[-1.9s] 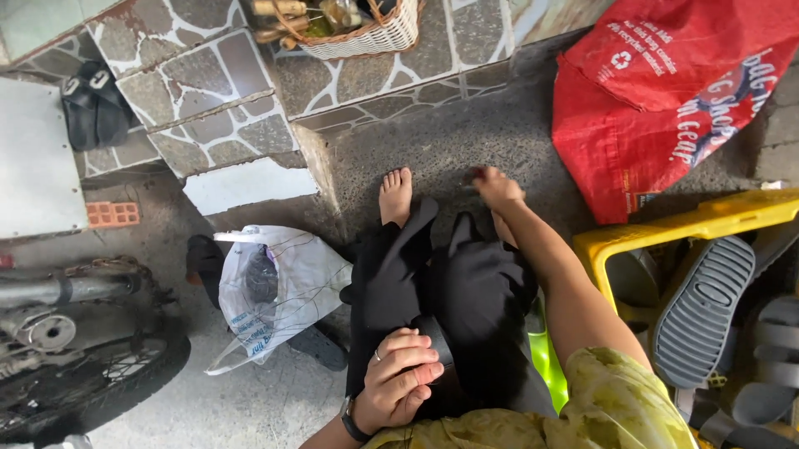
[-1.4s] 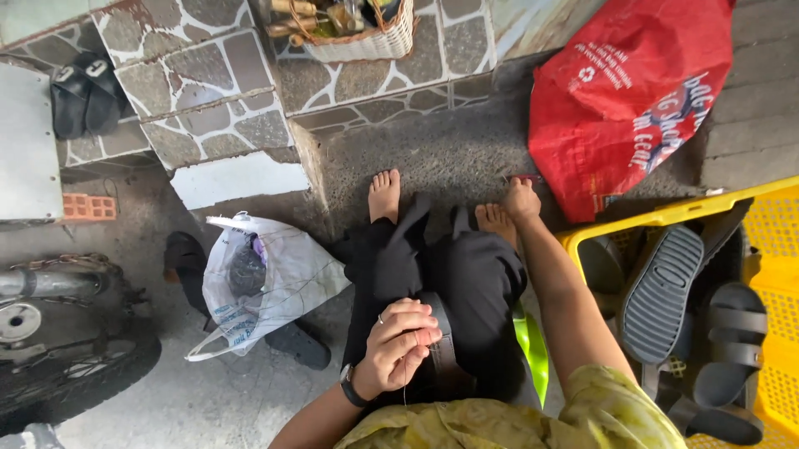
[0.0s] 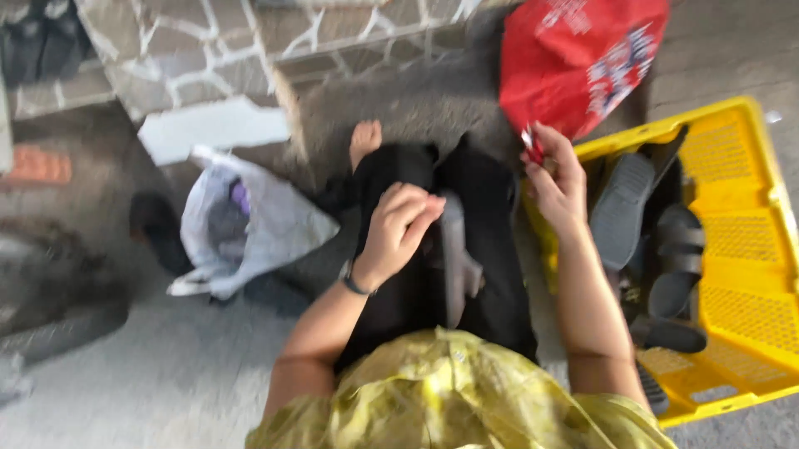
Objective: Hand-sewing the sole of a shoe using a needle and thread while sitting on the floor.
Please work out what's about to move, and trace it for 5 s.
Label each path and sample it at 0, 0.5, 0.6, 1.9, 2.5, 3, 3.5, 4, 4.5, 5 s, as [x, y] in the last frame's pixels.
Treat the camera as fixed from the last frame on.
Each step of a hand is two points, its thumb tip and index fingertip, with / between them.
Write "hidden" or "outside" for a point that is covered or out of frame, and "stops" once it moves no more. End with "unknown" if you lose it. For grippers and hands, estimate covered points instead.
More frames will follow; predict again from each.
dark two-strap sandal: [454, 259] [450, 262] [450, 262] [450, 262] [450, 262] [450, 262] [450, 262] [457, 266] [443, 240] [433, 223]
small red thread snips: [533, 147] [483, 228] [483, 225] [444, 219] [532, 148] hidden hidden hidden hidden hidden
wooden-handled sewing awl: hidden hidden hidden hidden hidden hidden [549, 192] [456, 179] [392, 406] [469, 297]
left hand: [438, 207]/[440, 209] [468, 226]/[464, 230] [469, 225]/[468, 229] [413, 233]/[414, 235] [346, 209]/[331, 182] [341, 188]/[356, 180] [317, 183]/[333, 172] [365, 240]/[383, 235] [366, 267]/[406, 263] [449, 297]/[414, 239]
right hand: [532, 163]/[536, 128] [462, 231]/[472, 208] [462, 231]/[471, 209] [453, 215]/[455, 207] [521, 168]/[528, 149] [518, 229]/[523, 221] [538, 210]/[541, 210] [436, 198]/[446, 181] [381, 387]/[368, 371] [453, 291]/[460, 242]

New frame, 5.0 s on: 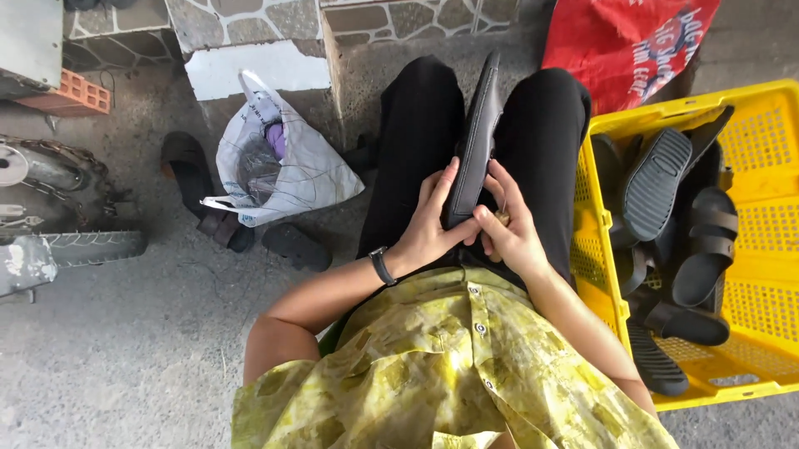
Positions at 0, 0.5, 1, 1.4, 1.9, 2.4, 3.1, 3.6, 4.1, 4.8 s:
dark two-strap sandal: [476, 140] [492, 150] [495, 146] [495, 148] [495, 145] [498, 146] [496, 149] stops
wooden-handled sewing awl: [502, 220] [520, 222] [510, 228] [504, 219] [509, 219] [515, 226] [500, 221] [515, 222] [512, 221] [508, 219]
thin dark sewing thread: hidden hidden hidden hidden hidden hidden [471, 214] [485, 216] [496, 217] hidden
left hand: [480, 222]/[454, 157] [492, 242]/[479, 168] [479, 229]/[471, 172] [485, 235]/[480, 181] [488, 236]/[484, 184] [492, 238]/[487, 188] [442, 209]/[470, 203] [477, 225]/[474, 219] [393, 202]/[391, 182] [488, 234]/[483, 182]
right hand: [486, 212]/[499, 164] [493, 211]/[510, 170] [517, 241]/[510, 218] [517, 233]/[501, 214] [511, 231]/[498, 215] [505, 237]/[504, 213] [497, 231]/[493, 217] [530, 230]/[507, 214] [746, 235]/[748, 229] [519, 229]/[499, 209]

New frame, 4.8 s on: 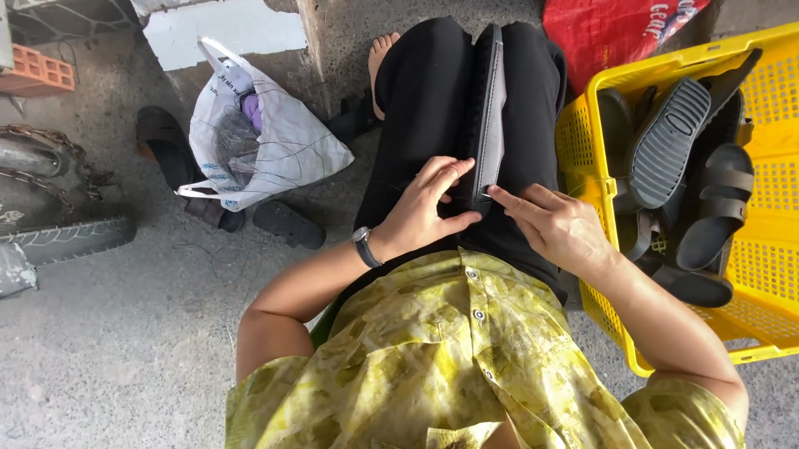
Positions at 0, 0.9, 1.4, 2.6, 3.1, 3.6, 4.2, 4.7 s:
dark two-strap sandal: [483, 120] [484, 119] [485, 119] [482, 115] [487, 122] [473, 143] [469, 153] [467, 155]
wooden-handled sewing awl: [502, 202] [498, 201] [495, 202] [526, 220] [705, 220] [641, 232] [524, 254] [521, 261]
left hand: [480, 218]/[473, 161] [481, 220]/[476, 164] [468, 233]/[445, 229] [489, 224]/[478, 221] [497, 222]/[506, 163] [488, 246]/[474, 197] [453, 251]/[439, 210] [423, 143]/[455, 180]
right hand: [513, 213]/[491, 192] [514, 214]/[494, 199] [491, 215]/[491, 196] [498, 231]/[497, 216] [694, 210]/[695, 213] unknown

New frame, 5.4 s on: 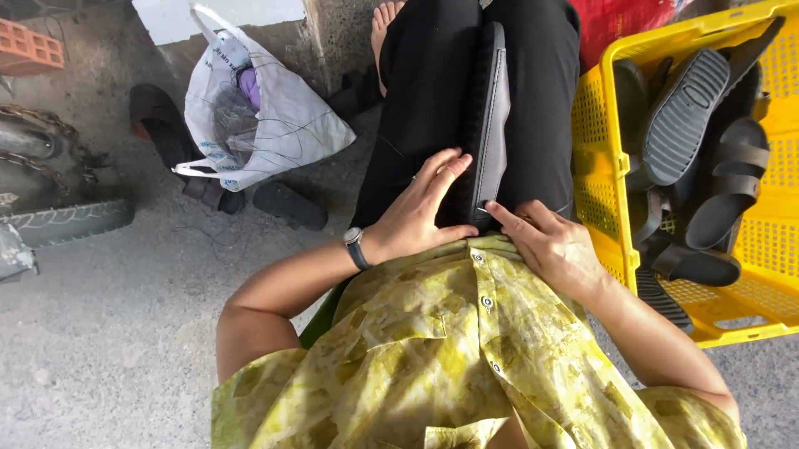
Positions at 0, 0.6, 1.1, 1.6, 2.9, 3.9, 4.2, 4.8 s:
thin dark sewing thread: [393, 147] hidden hidden hidden hidden [441, 182] hidden hidden
left hand: [480, 234]/[471, 155] [476, 231]/[471, 157] [479, 235]/[475, 161] [462, 226]/[468, 224] [472, 233]/[458, 205] [427, 145]/[412, 152] [474, 218]/[471, 165] [474, 215]/[475, 172]
right hand: [508, 234]/[491, 207] [519, 227]/[489, 206] [498, 227]/[487, 206] [492, 224]/[494, 202] unknown

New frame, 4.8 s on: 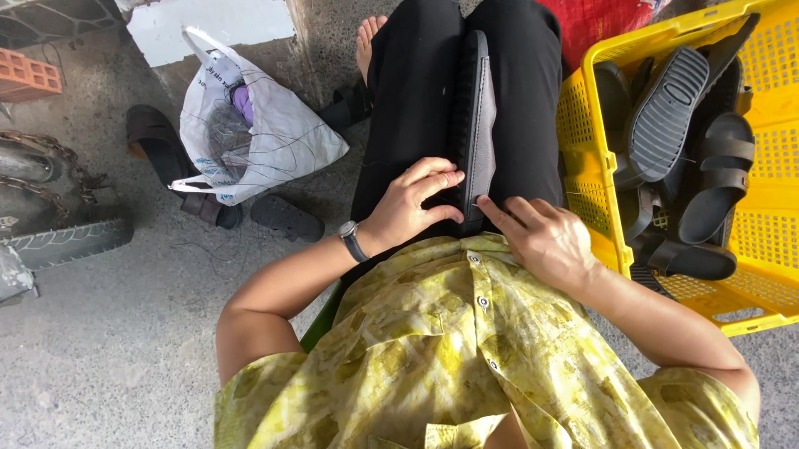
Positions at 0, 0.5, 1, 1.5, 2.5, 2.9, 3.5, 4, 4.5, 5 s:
wooden-handled sewing awl: [497, 210] [484, 206] [500, 217] [551, 213] [498, 223] [507, 219] [520, 212] [494, 206] stops
left hand: [466, 218]/[464, 175] [472, 217]/[468, 175] [457, 209]/[459, 198] [481, 217]/[491, 197] [474, 235]/[467, 232] [451, 220]/[431, 206] [456, 219]/[448, 200] [414, 156]/[411, 124] [465, 221]/[460, 166] [469, 220]/[465, 167]
right hand: [509, 226]/[485, 206] [488, 220]/[477, 201] [484, 222]/[490, 197] [544, 235]/[515, 211] [506, 228]/[502, 220] [643, 191]/[639, 173] [492, 225]/[491, 214] [509, 216]/[483, 197] stops

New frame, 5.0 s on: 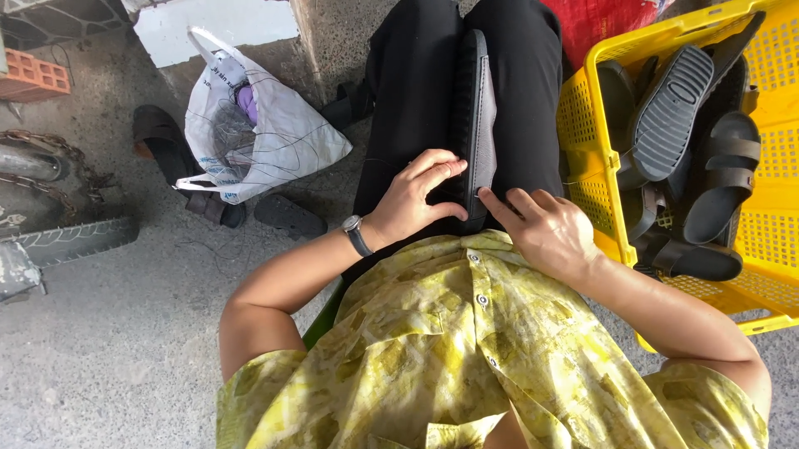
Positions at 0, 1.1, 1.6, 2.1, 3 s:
wooden-handled sewing awl: [497, 203] [503, 203] [508, 214] [514, 209] [523, 202]
left hand: [471, 217]/[466, 164] [460, 206]/[460, 187] [481, 221]/[474, 218] [473, 228]/[460, 206] [463, 212]/[428, 182]
right hand: [513, 214]/[488, 197] [509, 213]/[490, 190] [514, 222]/[508, 209] [762, 175]/[755, 177] [496, 213]/[493, 204]

